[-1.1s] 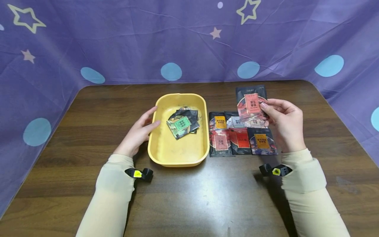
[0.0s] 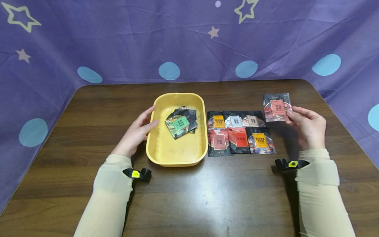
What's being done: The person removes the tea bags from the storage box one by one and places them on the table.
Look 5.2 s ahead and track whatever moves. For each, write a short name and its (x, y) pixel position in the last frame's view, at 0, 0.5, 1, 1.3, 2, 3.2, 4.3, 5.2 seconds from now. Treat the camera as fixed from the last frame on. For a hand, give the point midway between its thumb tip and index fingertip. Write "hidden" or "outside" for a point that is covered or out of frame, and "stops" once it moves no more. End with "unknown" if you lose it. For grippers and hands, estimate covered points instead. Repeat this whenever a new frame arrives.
black tea bag with salmon-red label: (277, 107) (275, 112) (273, 115) (271, 116) stops
right hand: (285, 109) (282, 114) (281, 116) (280, 118) (282, 121) (286, 119) (269, 101) (230, 108)

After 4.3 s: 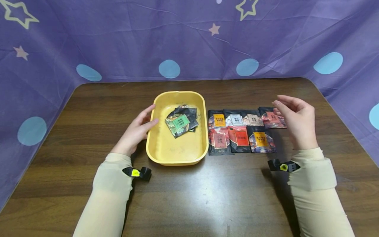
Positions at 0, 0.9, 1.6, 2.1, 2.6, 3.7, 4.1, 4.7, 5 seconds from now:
right hand: (270, 99) (231, 107) (202, 109) (186, 113) (177, 123) (174, 123) (175, 120) (177, 119) (176, 116)

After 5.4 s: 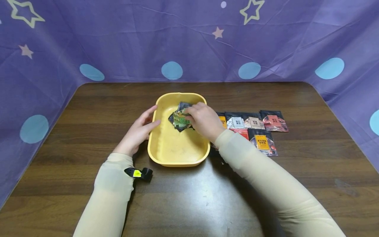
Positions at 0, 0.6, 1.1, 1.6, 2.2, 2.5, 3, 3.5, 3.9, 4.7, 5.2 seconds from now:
green-label tea bag with black bottom: (183, 117) (191, 109) (206, 102) (224, 104) (248, 107) (257, 107) (270, 113) (280, 128) (284, 137) (281, 142) (281, 143)
right hand: (180, 115) (195, 108) (213, 104) (230, 101) (256, 98) (265, 98) (275, 104) (283, 120) (287, 128) (284, 136) (283, 137)

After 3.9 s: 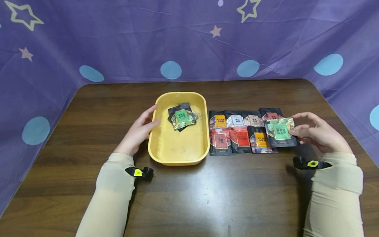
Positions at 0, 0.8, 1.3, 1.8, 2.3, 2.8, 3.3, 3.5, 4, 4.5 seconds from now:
right hand: (287, 125) (284, 133) (283, 135) (283, 136) (286, 133) (276, 121) (265, 112) (260, 110) (241, 113) (225, 119)

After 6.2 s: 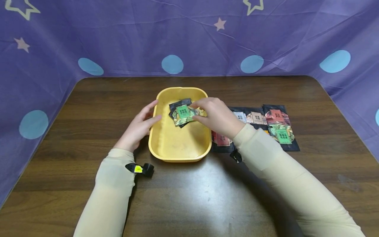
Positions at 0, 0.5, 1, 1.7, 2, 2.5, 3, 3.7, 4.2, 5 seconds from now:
green-label tea bag with black top: (183, 112) (183, 112) (182, 112) (182, 114) (182, 114) (183, 114) (183, 115) (183, 113) (182, 107) (192, 101)
right hand: (187, 112) (181, 113) (181, 111) (180, 112) (179, 111) (179, 111) (180, 111) (181, 107) (181, 100) (197, 93)

